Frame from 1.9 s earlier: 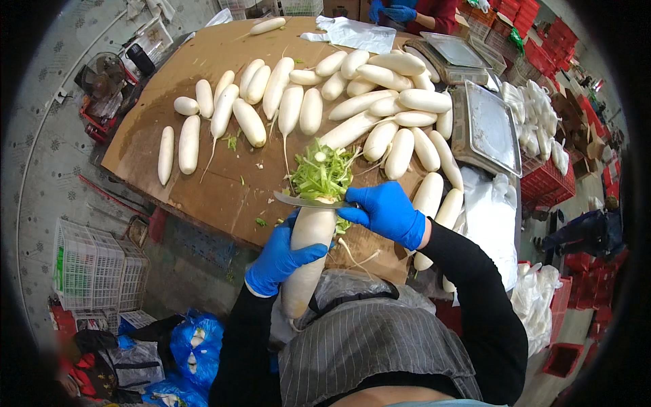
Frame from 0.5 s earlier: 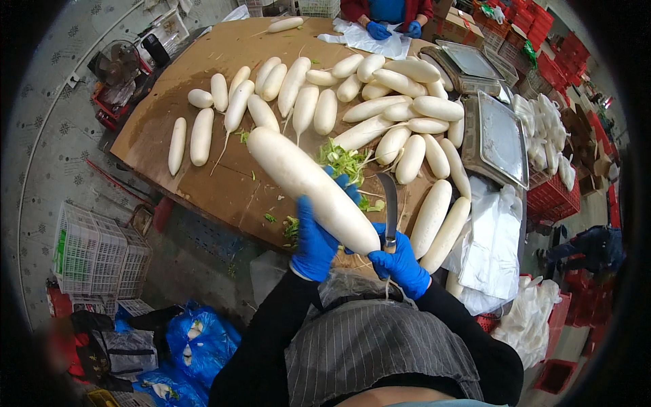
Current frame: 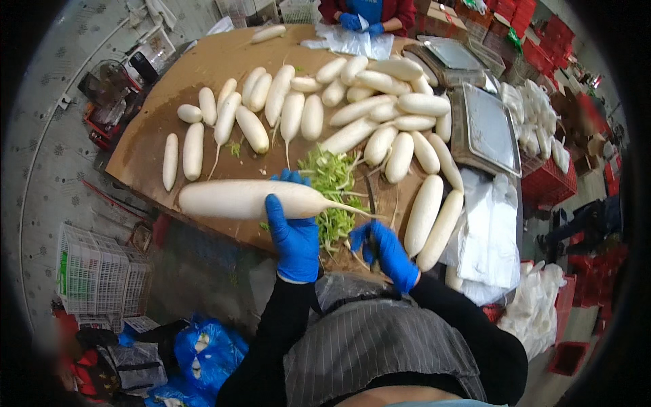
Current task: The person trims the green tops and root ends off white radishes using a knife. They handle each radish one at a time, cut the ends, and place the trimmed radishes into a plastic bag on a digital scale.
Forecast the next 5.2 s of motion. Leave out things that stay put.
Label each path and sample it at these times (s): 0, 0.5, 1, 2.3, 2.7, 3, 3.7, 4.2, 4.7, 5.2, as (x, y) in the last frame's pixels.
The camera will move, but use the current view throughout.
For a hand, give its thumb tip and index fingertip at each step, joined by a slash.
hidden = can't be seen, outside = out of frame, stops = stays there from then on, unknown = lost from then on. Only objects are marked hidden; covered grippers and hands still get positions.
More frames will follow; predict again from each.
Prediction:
curved knife: (370, 216) (356, 236) (340, 257) hidden (394, 201) (399, 197) (392, 147) (403, 171) (431, 201) (401, 215)
white radish: (252, 199) (258, 216) (266, 230) (420, 83) stops
white radish: (193, 151) (193, 151) (193, 151) (193, 151) (193, 151) (192, 148) (296, 166) (332, 198) (319, 91) (332, 99)
pile of green radish tops: (330, 193) (330, 193) (330, 193) (331, 219) (325, 224) stops
left hand: (274, 199)/(280, 177) (263, 207)/(283, 190) (280, 233)/(283, 211) (351, 213)/(345, 190) (246, 146)/(239, 138) (202, 159)/(191, 163) (260, 192)/(298, 192) (275, 190)/(298, 191) (292, 114)/(301, 110) (372, 117)/(369, 109)
right hand: (371, 225)/(354, 236) (322, 221)/(319, 219) (329, 280)/(323, 244) (347, 191)/(343, 179) (378, 219)/(376, 209) (383, 213)/(382, 205) (370, 165)/(367, 148) (390, 180)/(379, 177) (412, 205)/(399, 200) (389, 225)/(376, 222)

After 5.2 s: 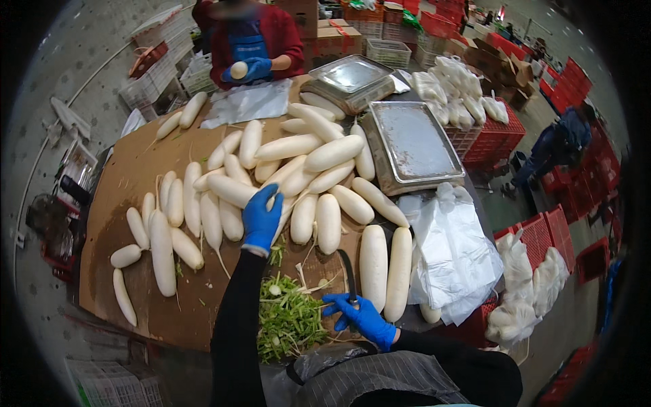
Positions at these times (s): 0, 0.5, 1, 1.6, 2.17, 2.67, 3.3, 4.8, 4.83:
curved knife: (350, 283) (367, 278) (374, 261) (389, 249) (403, 289) (404, 289) hidden (373, 286) (370, 288)
white radish: (334, 154) (335, 151) (289, 171) (339, 230) (351, 274) (364, 283) (396, 269) stops
white radish: (300, 178) (300, 178) (300, 178) (300, 178) (300, 178) (300, 178) (300, 178) (337, 236) (339, 239)
left hand: (283, 195)/(278, 186) (331, 167)/(316, 142) (269, 185)/(298, 185) (336, 260)/(327, 237) (298, 236)/(320, 213) (320, 241)/(342, 226) (392, 273)/(379, 251) (348, 290)/(325, 256) (349, 295)/(323, 259)
right hand: (340, 299)/(328, 298) (354, 294)/(341, 290) (358, 279)/(345, 275) (355, 285)/(362, 246) (374, 316)/(381, 275) (388, 321)/(384, 290) (397, 299)/(409, 270) (350, 305)/(363, 265) (349, 308)/(363, 267)

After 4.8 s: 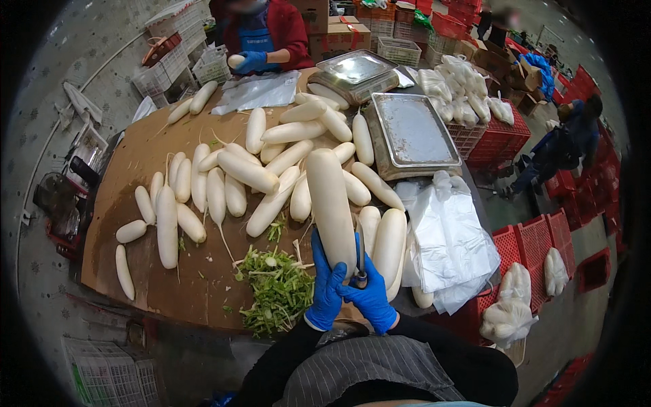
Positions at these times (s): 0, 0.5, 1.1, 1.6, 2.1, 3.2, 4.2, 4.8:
curved knife: (361, 263) (379, 287) (380, 257) (389, 245) (382, 250) (359, 253) (410, 271) (321, 246)
white radish: (332, 212) (334, 259) (318, 224) (221, 165) (238, 138) (237, 129) stops
white radish: (290, 159) (290, 159) (290, 159) (290, 159) (290, 159) (293, 233) (323, 243) (293, 242)
left hand: (338, 264)/(317, 232) (332, 246)/(301, 196) (321, 237)/(322, 226) (221, 155)/(226, 153) (274, 143)/(261, 127) (283, 241)/(292, 213) (340, 266)/(311, 236) (311, 273)/(273, 241)
right hand: (339, 281)/(355, 242) (355, 310)/(359, 275) (360, 281)/(359, 261) (369, 270)/(362, 261) (362, 276)/(357, 263) (338, 282)/(338, 253) (397, 283)/(401, 257) (340, 288)/(346, 254)

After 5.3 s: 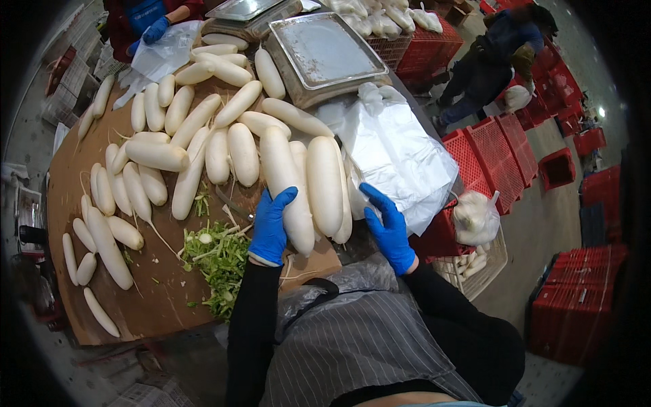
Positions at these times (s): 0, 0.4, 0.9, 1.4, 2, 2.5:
white radish: (287, 189) (278, 197) (278, 206) (279, 208) stops
stack of white plastic bags: (397, 158) (397, 154) (410, 151) (391, 157) stops
translucent plastic bag: hidden hidden hidden hidden (374, 148) (333, 176)
left hand: (288, 188)/(286, 177) (287, 192)/(271, 174) (287, 205)/(259, 187) (277, 205)/(254, 190) (379, 237)/(358, 189) (318, 204)/(326, 191)
right hand: (363, 215)/(366, 187) (380, 201)/(370, 168) (448, 158)/(442, 125) (410, 182)/(410, 146) (390, 160)/(382, 162) (379, 125)/(367, 115)

